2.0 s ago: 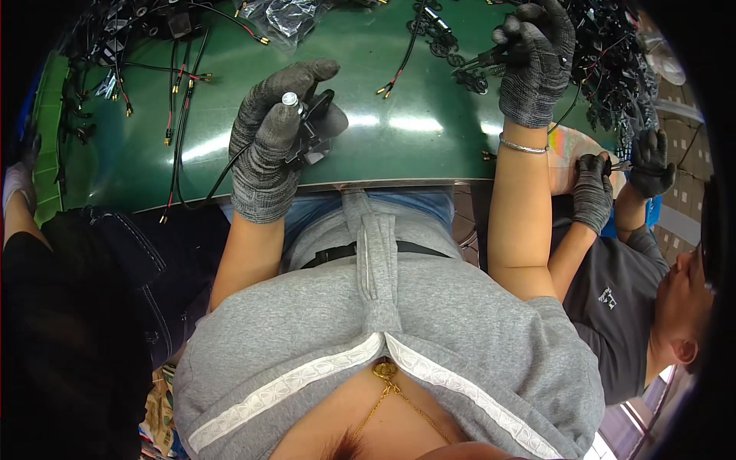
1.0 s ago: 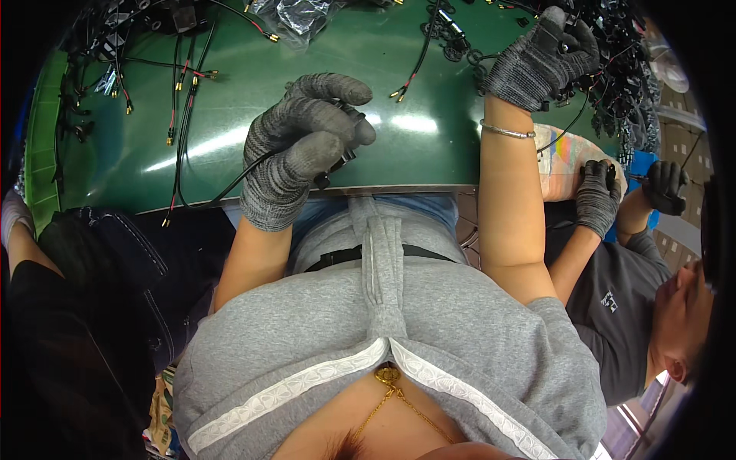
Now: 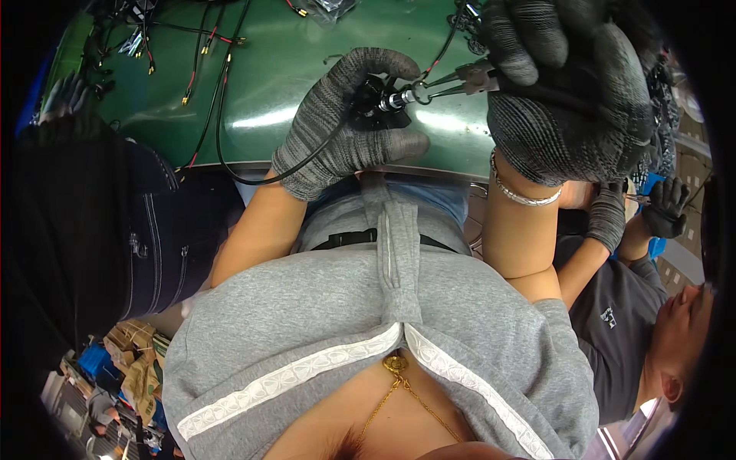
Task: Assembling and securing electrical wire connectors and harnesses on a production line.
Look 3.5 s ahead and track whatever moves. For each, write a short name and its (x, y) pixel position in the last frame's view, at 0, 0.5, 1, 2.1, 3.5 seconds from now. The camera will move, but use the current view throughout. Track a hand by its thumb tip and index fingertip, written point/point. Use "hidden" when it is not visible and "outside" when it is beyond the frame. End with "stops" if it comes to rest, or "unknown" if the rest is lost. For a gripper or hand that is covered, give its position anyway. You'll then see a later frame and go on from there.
black brake lever housing with cable: (377, 106) (376, 105) (405, 99) (391, 80) (395, 90)
black-handled circlip pliers: (477, 78) (446, 79) (467, 60) hidden hidden
small black circlip: (421, 93) (391, 97) hidden hidden hidden
left hand: (425, 153)/(417, 71) (428, 145)/(415, 75) (441, 140)/(411, 48) (426, 107)/(388, 34) (435, 112)/(410, 59)

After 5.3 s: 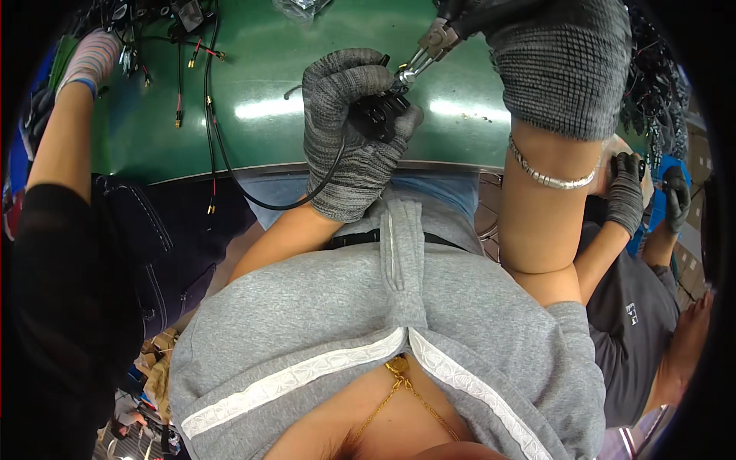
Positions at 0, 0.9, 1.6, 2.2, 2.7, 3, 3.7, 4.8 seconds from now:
black brake lever housing with cable: (377, 113) (374, 116) (386, 115) (375, 111) (387, 114) (381, 110) (386, 118) (418, 111)
black-handled circlip pliers: hidden hidden hidden hidden (457, 64) (443, 56) (417, 55) hidden
left hand: (421, 115)/(398, 77) (417, 120)/(398, 77) (425, 123)/(407, 81) (416, 117)/(391, 75) (435, 143)/(392, 62) (432, 131)/(379, 53) (431, 119)/(365, 58) (457, 138)/(391, 49)

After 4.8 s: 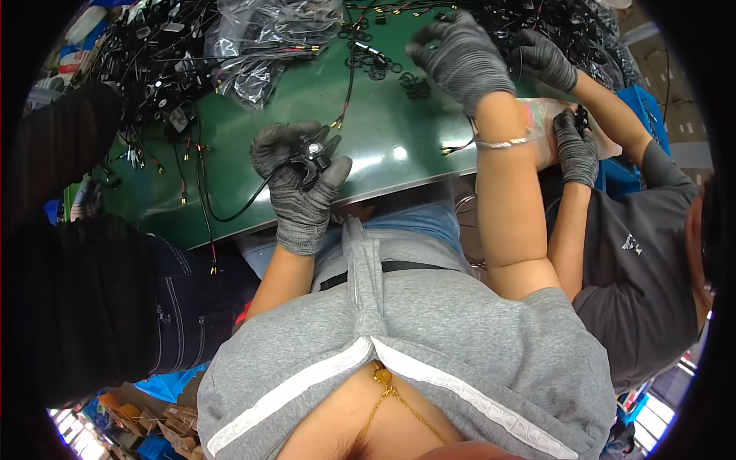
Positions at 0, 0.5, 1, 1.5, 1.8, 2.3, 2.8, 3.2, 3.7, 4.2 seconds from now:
black-handled circlip pliers: hidden hidden hidden hidden hidden (327, 114) (304, 115) (293, 119) (317, 107) (413, 90)
left hand: (349, 165)/(279, 129) (350, 156)/(289, 119) (350, 159)/(297, 118) (339, 149)/(293, 119) (337, 157)/(295, 126) (347, 160)/(300, 125) (343, 160)/(310, 134) (338, 162)/(306, 144) (340, 159)/(314, 141) (186, 15)/(198, 13)
right hand: (406, 52)/(417, 38) (354, 93)/(354, 80) (325, 136)/(332, 114) (310, 138)/(325, 116) (312, 139)/(323, 107) (390, 29)/outside (358, 62)/outside (336, 63)/outside (364, 22)/outside (440, 21)/(441, 12)

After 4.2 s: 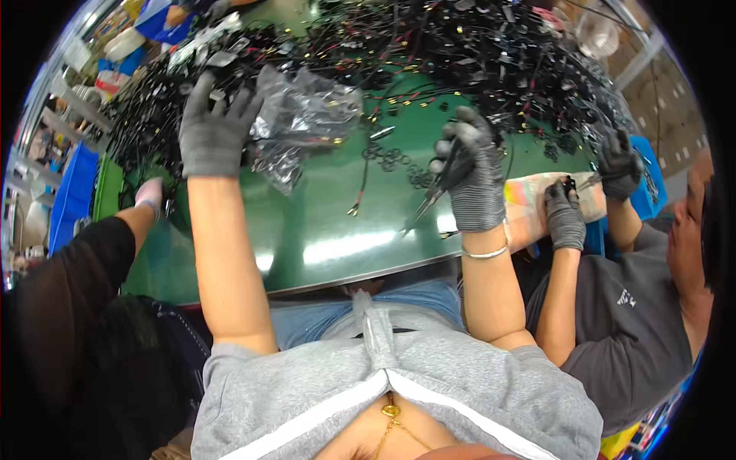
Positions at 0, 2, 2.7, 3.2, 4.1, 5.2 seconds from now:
black-handled circlip pliers: (435, 193) hidden (462, 146) (452, 156) (420, 188) (387, 215)
black brake lever housing with cable: hidden (343, 163) (310, 218) (328, 220) (323, 219) (333, 227)
silver piston with spring: hidden hidden hidden hidden (399, 168) (343, 206)
silver piston with spring: hidden hidden hidden (428, 100) (363, 153) (306, 191)
left hand: (215, 84)/(224, 80) (366, 234)/(319, 197) (337, 226)/(303, 201) (352, 225)/(331, 195) (347, 225)/(331, 193) (319, 194)/(318, 194)
right hand: (464, 127)/(462, 111) (368, 179)/(370, 155) (475, 153)/(479, 143) (449, 103)/(452, 98) (391, 155)/(382, 160) (342, 195)/(352, 194)

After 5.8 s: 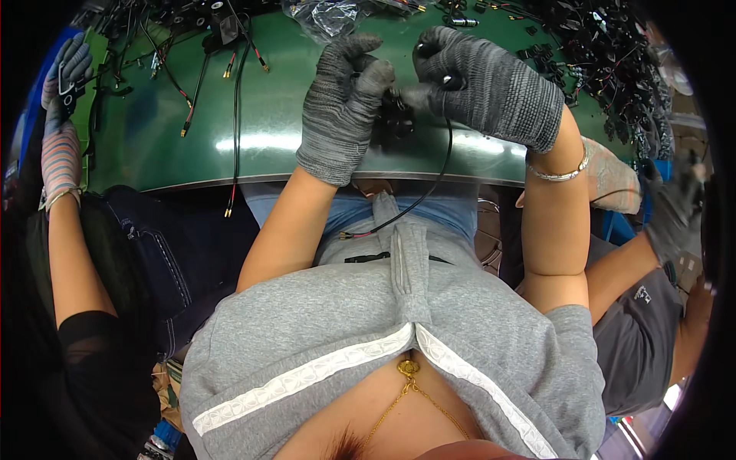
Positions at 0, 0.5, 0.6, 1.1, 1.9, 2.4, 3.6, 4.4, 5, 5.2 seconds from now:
black-handled circlip pliers: hidden hidden hidden hidden hidden hidden (510, 50) (525, 58) (528, 64) (528, 67)
black brake lever housing with cable: (392, 117) (375, 104) (372, 101) (354, 88) (355, 96) (355, 105) (381, 138) (378, 136) (380, 141) (382, 142)
silver piston with spring: hidden hidden hidden (363, 74) (359, 78) (355, 82) hidden (386, 121) (391, 129) (394, 131)
small black circlip: hidden hidden hidden hidden hidden hidden (484, 55) (498, 58) (499, 63) (500, 65)
left hand: (388, 63)/(371, 45) (357, 57)/(359, 50) (356, 58)/(355, 47) (324, 41)/(324, 31) (321, 47)/(328, 40) (318, 70)/(310, 50) (401, 149)/(401, 116) (391, 144)/(392, 107) (389, 145)/(392, 112) (390, 146)/(394, 114)
right hand: (413, 98)/(429, 83) (377, 84)/(374, 47) (367, 77)/(361, 42) (377, 113)/(383, 46) (404, 78)/(412, 59) (365, 147)/(368, 75) (548, 25)/(578, 10) (553, 25)/(585, 17) (570, 43)/(595, 25) (567, 44)/(593, 29)

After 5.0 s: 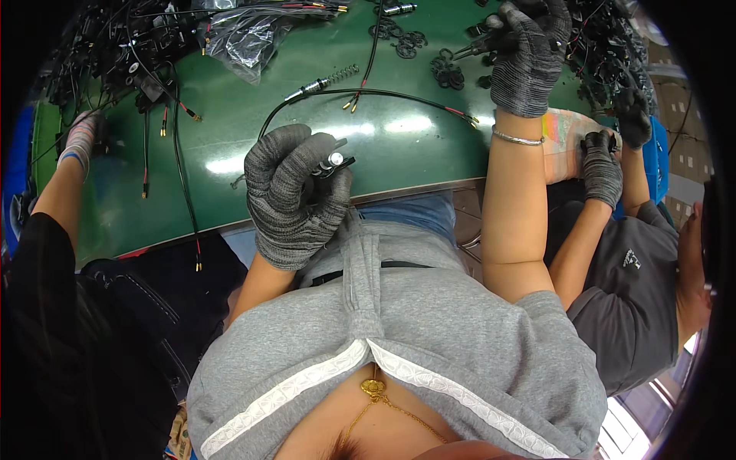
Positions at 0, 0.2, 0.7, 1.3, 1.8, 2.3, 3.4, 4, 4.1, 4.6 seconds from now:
black-handled circlip pliers: (478, 47) (480, 51) (478, 49) (475, 43) (470, 87) (439, 106) (434, 191) (396, 161) (392, 171) (352, 165)
black brake lever housing with cable: (327, 175) (329, 176) (325, 174) (303, 163) (365, 148) (357, 147) (378, 176) (354, 165) (352, 164) (338, 170)
silver piston with spring: (336, 159) (340, 160) (335, 161) (304, 147) (383, 131) (376, 132) (395, 154) (370, 135) (366, 133) (350, 161)
small black circlip: (445, 54) (448, 56) (447, 55) (452, 50) (419, 113) (387, 133) hidden hidden hidden hidden
left hand: (340, 175)/(330, 142) (342, 176)/(332, 143) (342, 176)/(332, 146) (336, 172)/(284, 129) (389, 168)/(349, 97) (387, 170)/(352, 100) (408, 182)/(384, 136) (392, 168)/(355, 146) (395, 170)/(354, 147) (367, 172)/(341, 168)
right hand: (519, 11)/outside (517, 13)/outside (513, 10)/outside outside unknown

